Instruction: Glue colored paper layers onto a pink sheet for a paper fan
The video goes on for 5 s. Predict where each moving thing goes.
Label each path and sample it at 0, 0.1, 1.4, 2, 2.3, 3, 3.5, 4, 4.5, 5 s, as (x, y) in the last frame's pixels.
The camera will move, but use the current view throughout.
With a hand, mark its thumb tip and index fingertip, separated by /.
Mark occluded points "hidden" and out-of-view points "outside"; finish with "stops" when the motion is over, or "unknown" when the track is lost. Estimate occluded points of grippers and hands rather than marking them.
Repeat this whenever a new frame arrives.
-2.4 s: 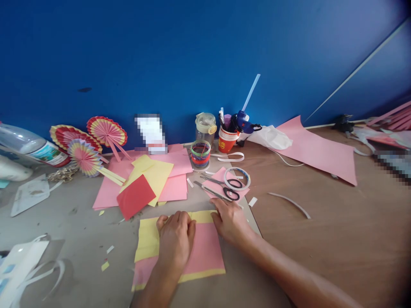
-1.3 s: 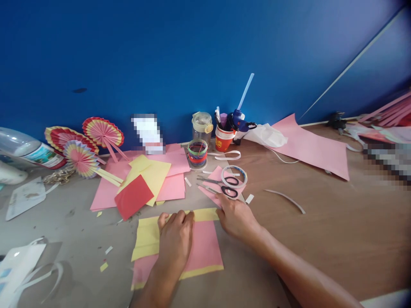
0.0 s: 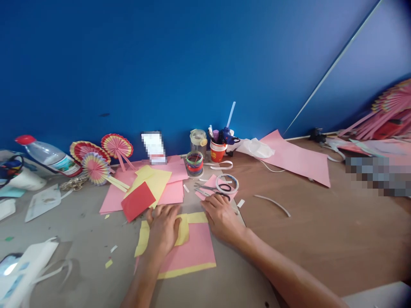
pink sheet with yellow paper layers: (177, 246) (178, 245) (191, 186) (168, 204) (174, 200) (178, 200) (177, 201) (177, 200) (176, 200) (181, 201)
black-handled scissors: (216, 190) (216, 190) (216, 190) (215, 191) (214, 190) (217, 192) (215, 191) (226, 187) (219, 182) (225, 174)
white tape roll: (227, 184) (227, 184) (227, 184) (227, 184) (227, 184) (234, 176) stops
small pink paper piece: (211, 187) (211, 187) (211, 187) (211, 187) (211, 187) (211, 187) (211, 187) (223, 199) (217, 208) (195, 196)
left hand: (175, 216)/(181, 207) (176, 219)/(182, 212) (167, 214)/(175, 196) (171, 206)/(169, 199) (172, 205)/(170, 204) (176, 207)/(172, 203) (175, 207)/(172, 203) (175, 208)/(172, 199) (174, 207)/(171, 200) (179, 208)/(176, 199)
right hand: (209, 211)/(202, 209) (210, 211)/(202, 208) (210, 200)/(212, 200) (223, 191)/(217, 193) (222, 193)/(219, 194) (232, 182)/(225, 179) (222, 196)/(220, 193) (236, 194)/(225, 189) (229, 190)/(219, 180) (223, 181)/(221, 173)

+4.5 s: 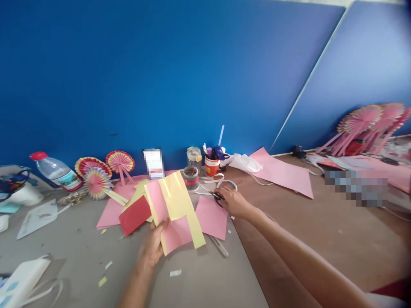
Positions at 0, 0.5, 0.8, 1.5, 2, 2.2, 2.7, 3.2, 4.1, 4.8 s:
pink sheet with yellow paper layers: (173, 212) (178, 213) (184, 215) (177, 227) (178, 224) (164, 225) (170, 219) (166, 213) stops
black-handled scissors: (214, 194) (219, 187) (219, 183) (211, 195) (207, 196) (207, 199) (206, 198) (195, 215) stops
small pink paper piece: (211, 216) (192, 201) stops
left hand: (172, 218)/(169, 212) (177, 220)/(174, 211) (182, 219)/(181, 212) (172, 220)/(170, 216) (174, 220)/(172, 212) (179, 221)/(178, 213) (178, 219)/(173, 215) (170, 216)/(164, 210) stops
right hand: (223, 202)/(214, 193) (217, 193)/(215, 186) (220, 190)/(217, 181) (214, 200)/(208, 195) (212, 204)/(202, 194) (206, 208)/(203, 195) (202, 206)/(201, 198) (200, 229)/(192, 215) (200, 229)/(194, 217) (201, 226)/(194, 216)

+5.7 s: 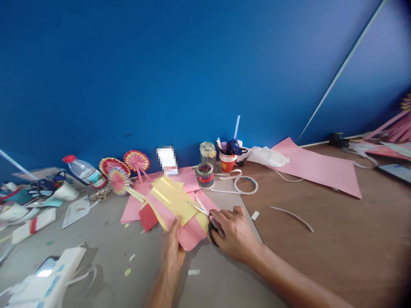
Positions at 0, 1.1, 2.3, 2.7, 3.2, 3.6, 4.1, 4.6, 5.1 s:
pink sheet with yellow paper layers: (180, 211) (180, 211) (180, 211) (188, 213) (191, 213) (191, 213) (191, 214) (190, 213) (197, 218)
black-handled scissors: (207, 215) (208, 214) (208, 211) (209, 210) (211, 208) (212, 209) (217, 207) (213, 207) (213, 204)
left hand: (182, 215)/(184, 213) (182, 214)/(182, 212) (184, 215)/(183, 213) (190, 217)/(188, 212) (193, 217)/(190, 213) (194, 217)/(192, 212) (193, 218)/(190, 213) (195, 218)/(191, 213) (201, 220)/(196, 215)
right hand: (216, 229)/(210, 217) (220, 224)/(211, 218) (218, 226)/(211, 213) (218, 223)/(212, 212) (219, 221)/(213, 212) (220, 220)/(213, 213) (221, 215)/(214, 206) (220, 217)/(212, 209) (217, 215)/(212, 208)

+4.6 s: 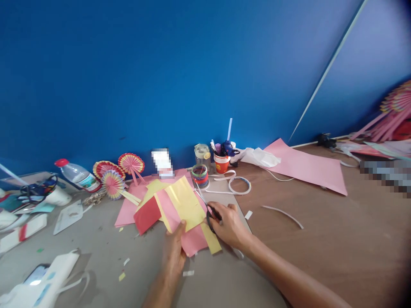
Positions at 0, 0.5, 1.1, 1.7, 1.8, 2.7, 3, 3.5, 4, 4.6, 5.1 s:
pink sheet with yellow paper layers: (185, 215) (191, 219) (192, 220) (192, 219) (192, 219) (191, 218) (177, 214) (181, 215) (185, 214) (197, 216) (205, 254)
black-handled scissors: (207, 208) (207, 205) (208, 205) (209, 207) (209, 207) (214, 205) (225, 204) (226, 205) (223, 204) (227, 203) (227, 203)
left hand: (189, 219)/(185, 215) (195, 221)/(191, 217) (195, 222)/(191, 217) (195, 222)/(191, 216) (195, 222)/(192, 217) (193, 221)/(189, 216) (179, 218)/(176, 212) (179, 218)/(177, 215) (185, 220)/(183, 214) (188, 220)/(188, 214) (198, 234)/(201, 222)
right hand: (214, 218)/(206, 210) (211, 216)/(206, 209) (212, 215)/(206, 212) (213, 215)/(203, 210) (213, 215)/(203, 210) (214, 210)/(211, 205) (229, 212)/(225, 198) (231, 211)/(228, 203) (223, 202)/(218, 204) (217, 210)/(215, 211) (223, 227)/(207, 229)

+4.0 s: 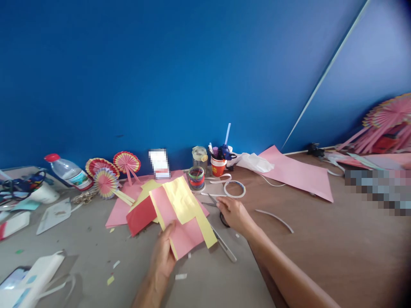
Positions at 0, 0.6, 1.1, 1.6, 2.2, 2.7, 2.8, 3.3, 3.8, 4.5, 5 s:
pink sheet with yellow paper layers: (180, 216) (193, 218) (200, 256) (196, 266) (199, 267) (200, 267) (200, 267) (198, 269) (195, 272) (188, 280) (190, 279)
left hand: (180, 221)/(178, 216) (183, 221)/(183, 216) (193, 236)/(197, 223) (193, 236)/(197, 234) (193, 236)/(199, 235) (192, 237)/(199, 234) (192, 237)/(198, 234) (193, 240)/(200, 236) (206, 258)/(203, 244) (202, 253)/(202, 239) (200, 250)/(202, 236)
right hand: (219, 204)/(214, 206) (213, 212)/(211, 213) (218, 229)/(202, 231) (214, 225)/(204, 226) (213, 233)/(198, 233) (210, 220)/(202, 217) (211, 221)/(204, 221) (213, 241)/(211, 247) (229, 243)/(217, 234) (217, 235)/(214, 240) (215, 227)/(210, 231)

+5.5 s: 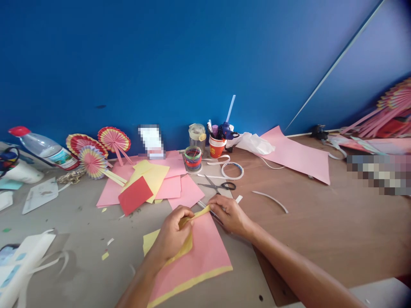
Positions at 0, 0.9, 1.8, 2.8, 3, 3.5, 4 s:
right hand: (211, 204)/(207, 210) (213, 221)/(202, 192) (205, 214)/(202, 199) (207, 213)/(204, 196) (207, 212)/(205, 197) (208, 209)/(208, 198) (209, 207)/(206, 199)

